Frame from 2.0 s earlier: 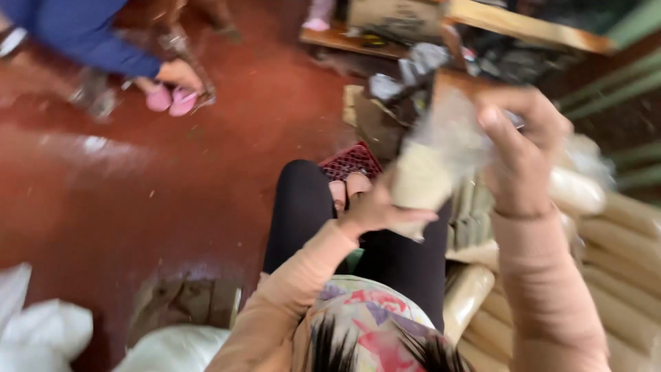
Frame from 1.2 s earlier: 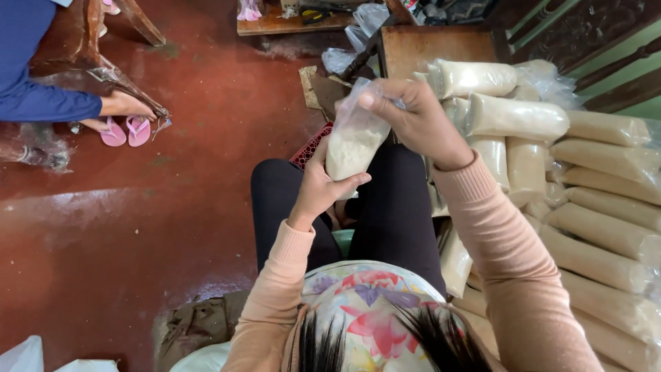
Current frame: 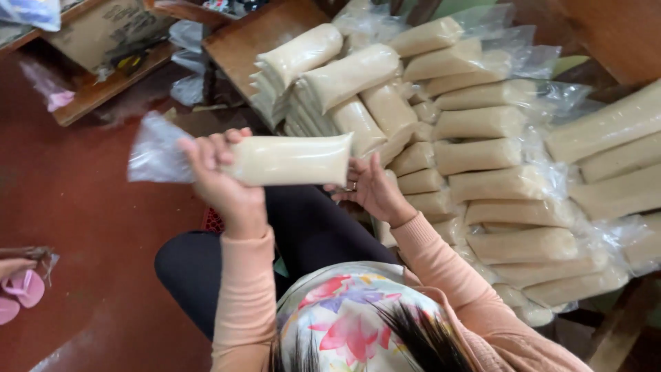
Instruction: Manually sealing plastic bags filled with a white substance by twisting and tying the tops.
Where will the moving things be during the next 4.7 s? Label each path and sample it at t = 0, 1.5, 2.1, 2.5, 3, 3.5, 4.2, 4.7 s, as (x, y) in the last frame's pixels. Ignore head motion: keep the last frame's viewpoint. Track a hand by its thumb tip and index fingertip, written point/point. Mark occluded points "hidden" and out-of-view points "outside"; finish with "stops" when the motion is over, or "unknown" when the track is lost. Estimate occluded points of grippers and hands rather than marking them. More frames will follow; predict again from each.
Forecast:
clear plastic bag of off-white powder: (284, 160) (369, 106) (373, 105) (359, 114) (361, 110) (383, 80) (364, 78) (365, 82)
left hand: (187, 140)/(214, 169) (314, 104)/(330, 114) (305, 119)/(320, 107) (303, 121)/(315, 109) (303, 117)/(316, 104) (416, 32)/(422, 57) (385, 103)/(369, 51) (390, 96)/(381, 66)
right hand: (373, 150)/(333, 158) (408, 79)/(412, 66) (324, 92)/(331, 56) (345, 87)/(353, 53) (414, 64)/(400, 72) (414, 82)/(391, 83) (365, 49)/(379, 64) (354, 62)/(351, 63)

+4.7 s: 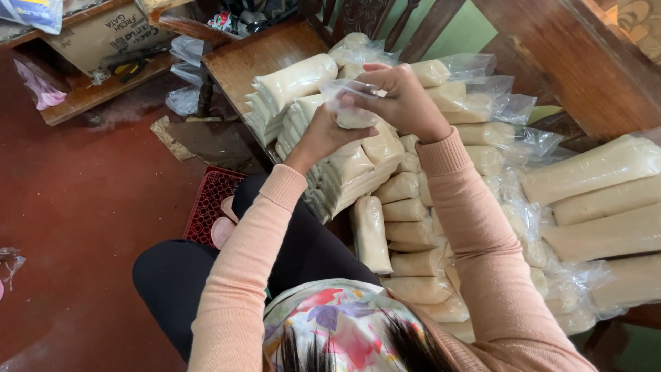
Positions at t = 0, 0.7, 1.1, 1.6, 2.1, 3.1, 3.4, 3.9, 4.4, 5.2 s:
clear plastic bag of off-white powder: (354, 117) (359, 105) (349, 128) (352, 133) (350, 134) (355, 139) (354, 136) (356, 135) stops
left hand: (378, 132)/(371, 103) (385, 114)/(373, 105) (374, 91)/(379, 112) (396, 112)/(363, 116) (371, 91)/(373, 121) (383, 102)/(372, 117) (379, 88)/(358, 126) (386, 96)/(375, 120) (393, 103)/(392, 119) (354, 111)/(363, 109)
right hand: (345, 99)/(342, 99) (349, 78)/(351, 71) (356, 90)/(354, 71) (357, 53)/(368, 66) (388, 74)/(381, 25) (369, 76)/(368, 84) (398, 52)/(398, 41) (407, 87)/(354, 79) (404, 90)/(412, 113) (333, 132)/(322, 135)

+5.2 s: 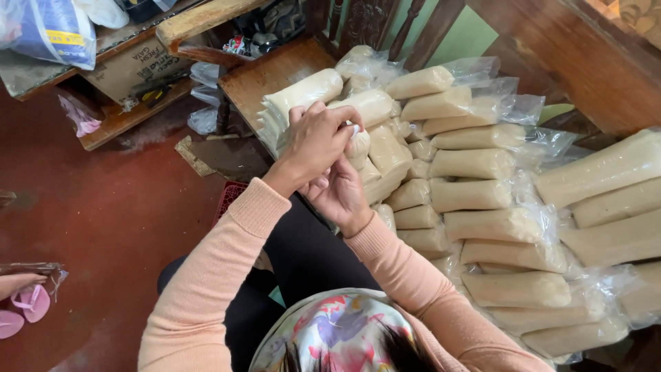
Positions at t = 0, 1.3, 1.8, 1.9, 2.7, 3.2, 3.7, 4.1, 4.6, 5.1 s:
clear plastic bag of off-white powder: (356, 148) hidden hidden hidden (350, 160) (357, 161) (357, 162) (353, 155) (344, 153) (339, 154)
left hand: (352, 130)/(361, 127) (364, 132)/(360, 136) (371, 146)/(370, 143) (368, 145)/(365, 146) (361, 141)/(359, 133) (368, 149)/(366, 142) (367, 150)/(363, 146) (361, 131)/(363, 134) (357, 121)/(355, 127) (349, 123)/(347, 111)
right hand: (334, 149)/(323, 154) (350, 123)/(342, 115) (366, 131)/(365, 127) (366, 128)/(359, 124) (360, 145)/(362, 137) (370, 147)/(385, 136) (370, 146)/(388, 145) (365, 133)/(367, 133) (358, 128)/(354, 129) (358, 123)/(360, 126)

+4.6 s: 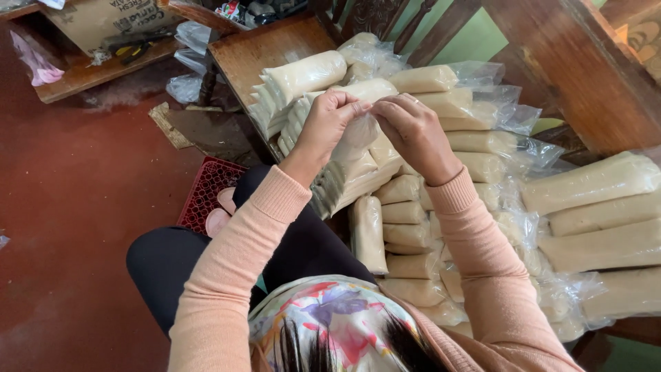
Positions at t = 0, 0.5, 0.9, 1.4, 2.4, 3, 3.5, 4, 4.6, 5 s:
clear plastic bag of off-white powder: (356, 135) (351, 136) (353, 142) (367, 139) (366, 135) (364, 139) (366, 131) (365, 132) (376, 168) (384, 196)
left hand: (374, 104)/(370, 110) (365, 105)/(364, 92) (375, 124)/(378, 108) (380, 124)/(380, 119) (373, 110)/(374, 111) (367, 121)/(372, 115) (373, 115)/(372, 111) (371, 118)/(375, 114) (394, 147)/(394, 145) (409, 168)/(414, 160)
right hand: (376, 111)/(372, 111) (378, 105)/(379, 108) (377, 112)/(383, 111) (384, 119)/(383, 116) (380, 113)/(381, 110) (374, 109)/(372, 111) (379, 107)/(381, 103) (354, 149)/(373, 103) (349, 181)/(375, 153) (374, 222)/(375, 193)

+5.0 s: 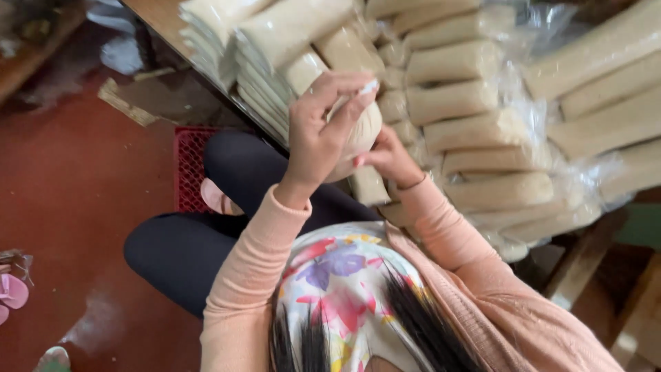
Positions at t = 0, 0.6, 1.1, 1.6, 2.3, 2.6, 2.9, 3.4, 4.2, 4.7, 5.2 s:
clear plastic bag of off-white powder: (356, 132) (374, 121) (357, 140) (344, 135) (380, 110) (372, 123) (356, 134) (339, 140) (344, 109) (324, 70) (327, 64)
left hand: (368, 95)/(373, 83) (401, 121)/(384, 75) (376, 155)/(348, 114) (341, 97)/(323, 99) (376, 167)/(352, 105) (359, 167)/(338, 130) (341, 156)/(322, 135) (326, 150)/(312, 134) (280, 87)/(304, 110) (300, 78)/(289, 76) (274, 72)/(288, 77)
right hand: (357, 160)/(351, 126) (372, 161)/(378, 95) (358, 173)/(363, 147) (361, 165)/(361, 140) (353, 157)/(358, 125) (367, 138)/(367, 112) (374, 117)/(367, 116) (384, 110)/(380, 109) (378, 81)/(381, 73) (360, 18)/outside (296, 104)/(308, 46)

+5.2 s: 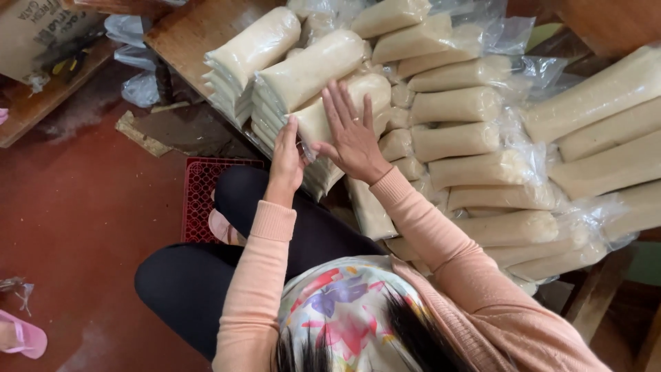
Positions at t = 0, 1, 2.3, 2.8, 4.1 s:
clear plastic bag of off-white powder: (341, 109) (335, 101) (332, 104) (339, 97) (337, 95)
left hand: (291, 115)/(303, 118) (317, 116)/(302, 114) (300, 125)/(297, 125) (279, 137)/(299, 136) (276, 142)/(289, 140)
right hand: (311, 144)/(324, 93) (377, 66)/(377, 70) (290, 104)/(294, 61) (366, 73)/(386, 30) (390, 198)/(391, 189)

